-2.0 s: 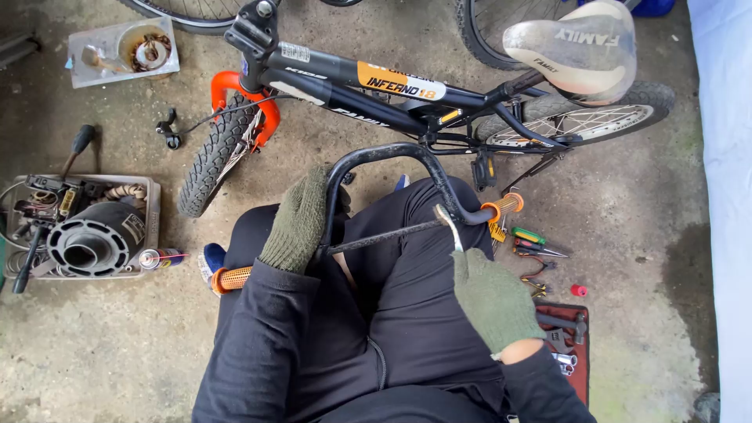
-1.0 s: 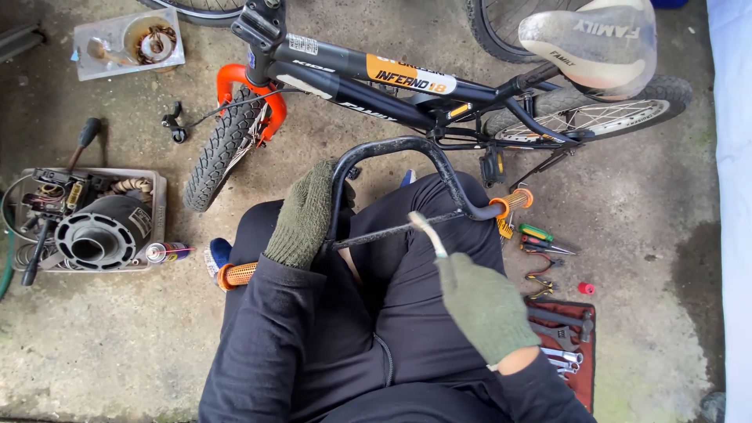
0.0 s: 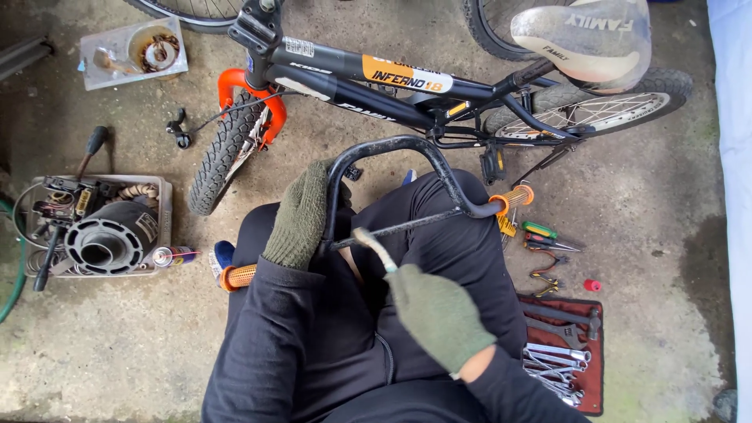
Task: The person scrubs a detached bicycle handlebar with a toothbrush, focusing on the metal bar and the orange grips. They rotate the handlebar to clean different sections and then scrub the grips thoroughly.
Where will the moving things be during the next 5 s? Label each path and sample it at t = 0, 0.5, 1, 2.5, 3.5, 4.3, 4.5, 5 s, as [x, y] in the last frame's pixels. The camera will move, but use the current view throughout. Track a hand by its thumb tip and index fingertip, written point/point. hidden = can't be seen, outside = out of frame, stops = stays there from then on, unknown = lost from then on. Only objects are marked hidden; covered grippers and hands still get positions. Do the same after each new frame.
white and teal toothbrush: [381, 251] [363, 256] [363, 277] [441, 234] [410, 239] [374, 266] [366, 264] [390, 253]
left hand: [321, 173]/[347, 173] [317, 169]/[346, 168] [330, 177]/[351, 168] [334, 174]/[357, 168] [331, 172]/[355, 161] [357, 199]/[363, 168] [363, 196]/[362, 168] [363, 189]/[358, 166]
right hand: [437, 265]/[454, 272] [369, 294]/[377, 288] [374, 307]/[389, 308] [443, 269]/[456, 272] [419, 273]/[431, 275] [402, 321]/[393, 311] [378, 284]/[381, 317] [402, 282]/[421, 281]

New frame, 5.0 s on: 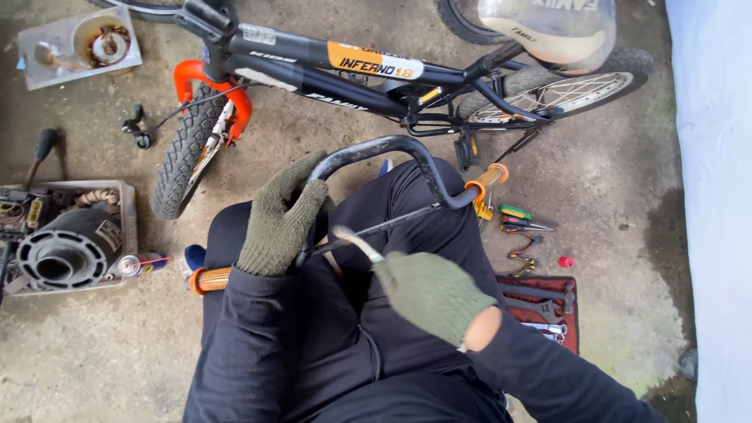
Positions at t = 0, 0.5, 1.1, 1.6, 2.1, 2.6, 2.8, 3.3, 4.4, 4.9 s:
black bicycle handlebar with orange grips: [376, 228] [377, 230] [377, 241] [370, 236] [368, 231] [373, 236] [367, 241] [359, 229] [375, 210] [382, 212]
white and teal toothbrush: [364, 247] [458, 234] [453, 236] [449, 230] [442, 224] [470, 190] [408, 175] [432, 188] [439, 221] [464, 188]
left hand: [329, 183]/[323, 160] [321, 189]/[325, 159] [328, 192]/[332, 161] [324, 191]/[314, 157] [316, 173]/[312, 157] [326, 203]/[309, 165] [328, 218]/[301, 192] [326, 234]/[306, 205] [390, 214]/[374, 182] [397, 220]/[387, 188]
right hand: [378, 275]/[397, 273] [472, 262]/[486, 272] [471, 259]/[489, 264] [471, 253]/[473, 229] [463, 247]/[464, 228] [482, 230]/[480, 212] [412, 212]/[415, 192] [431, 240]/[425, 226] [438, 263]/[435, 254] [473, 213]/[481, 218]

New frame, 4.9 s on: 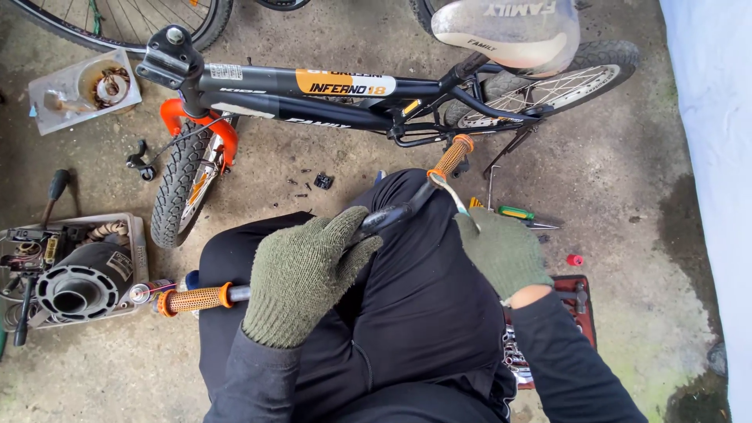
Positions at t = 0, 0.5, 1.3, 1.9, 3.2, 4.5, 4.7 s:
black bicycle handlebar with orange grips: [355, 235] [357, 237] [346, 239] [344, 242] [343, 247] stops
white and teal toothbrush: [454, 197] [447, 197] [405, 229] [382, 209] [320, 241] [362, 177] [345, 203]
left hand: [370, 242]/[357, 211] [373, 249]/[364, 217] [359, 248]/[345, 213] [306, 242]/[294, 230] [281, 256]/[300, 235] [282, 244]/[297, 217] [303, 249]/[299, 231]
right hand: [464, 223]/[475, 226] [452, 225]/[468, 235] [411, 270]/[416, 264] [383, 242]/[394, 243] [336, 261]/[343, 248] [361, 219]/[378, 221] [359, 240]/[376, 237]

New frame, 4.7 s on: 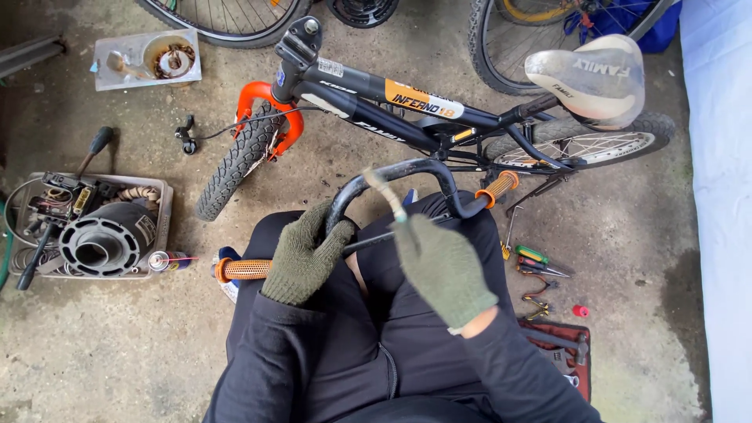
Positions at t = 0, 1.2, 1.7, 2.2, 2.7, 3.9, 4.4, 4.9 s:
black bicycle handlebar with orange grips: [381, 237] [374, 220] [376, 218] [373, 219] [371, 219] [374, 217] stops
white and teal toothbrush: [390, 197] [457, 257] [427, 291] [457, 254] [415, 304] [432, 283] [440, 262] [427, 281]
left hand: [347, 231]/[344, 215] [394, 296]/[390, 280] [395, 297]/[390, 284] [394, 296]/[389, 282] [391, 297]/[389, 281] [393, 295]/[359, 219] [393, 295]/[366, 215] [392, 297]/[367, 218]
right hand: [398, 233]/[411, 235] [473, 281]/[485, 294] [451, 321]/[456, 318] [477, 294]/[473, 274] [439, 341]/[436, 323] [458, 317]/[455, 304] [460, 293]/[466, 287] [444, 305]/[451, 305]

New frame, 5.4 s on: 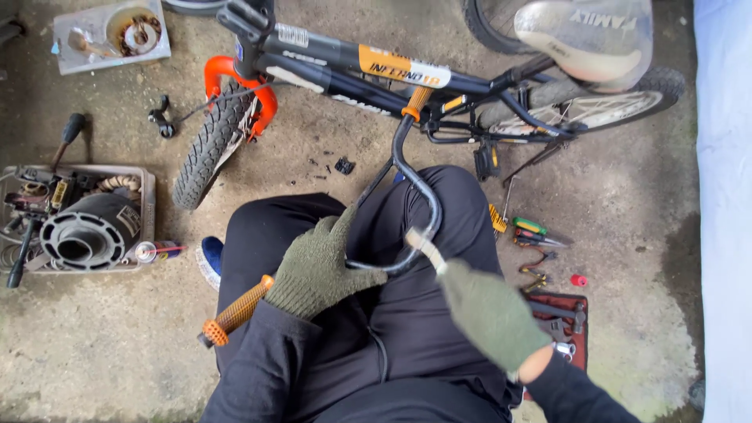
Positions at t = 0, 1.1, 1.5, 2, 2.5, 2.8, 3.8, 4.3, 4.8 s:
black bicycle handlebar with orange grips: [363, 199] [353, 206] [353, 205] [351, 201] [357, 239] [372, 224] [399, 207] [398, 207] [393, 213]
white and teal toothbrush: [430, 251] [416, 279] [340, 290] [337, 267] [402, 210] [347, 243] [447, 206] [478, 191] [465, 206]
left hand: [384, 283]/[356, 201] [319, 262]/[295, 222] [303, 250]/[294, 231] [284, 296]/[260, 279] [233, 301]/[236, 272] [252, 285]/[239, 249] [272, 270]/[271, 243] [267, 256]/[261, 227] [270, 275]/[270, 242]
right hand: [447, 285]/[456, 280] [430, 311]/[439, 306] [351, 312]/[368, 314] [358, 293]/[366, 287] [420, 236]/[428, 225] [381, 273]/[381, 263] [463, 260]/[468, 245] [461, 239]/[476, 245] [469, 239]/[488, 248]

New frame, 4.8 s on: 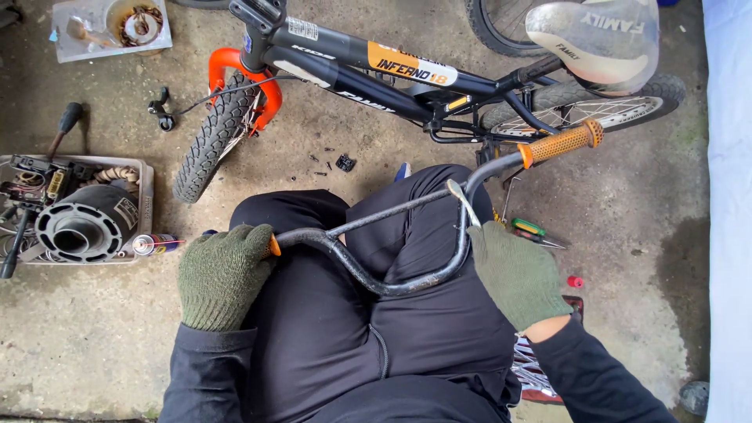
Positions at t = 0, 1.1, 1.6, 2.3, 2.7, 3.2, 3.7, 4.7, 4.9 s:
black bicycle handlebar with orange grips: [394, 210] [372, 215] [370, 215] [367, 219] [366, 215] [387, 228] [392, 218] stops
white and teal toothbrush: [466, 206] [482, 190] [452, 219] [461, 214] [483, 193] [487, 210] [475, 221] [457, 223] [487, 213]
left hand: [268, 269]/[269, 235] [368, 225]/[357, 219] [369, 223]/[355, 218] [426, 298]/[418, 266] [425, 287]/[408, 278] [464, 232]/[433, 213] [445, 179]/[414, 165] [435, 169]/[408, 159] [434, 171]/[412, 156]
right hand: [469, 239]/[487, 249] [489, 216]/[507, 230] [467, 245]/[486, 255] [471, 245]/[489, 249] [496, 225]/[504, 229] [488, 236]/[500, 240] [480, 261]/[484, 250] [454, 264]/[462, 263] [485, 249]/[490, 248]

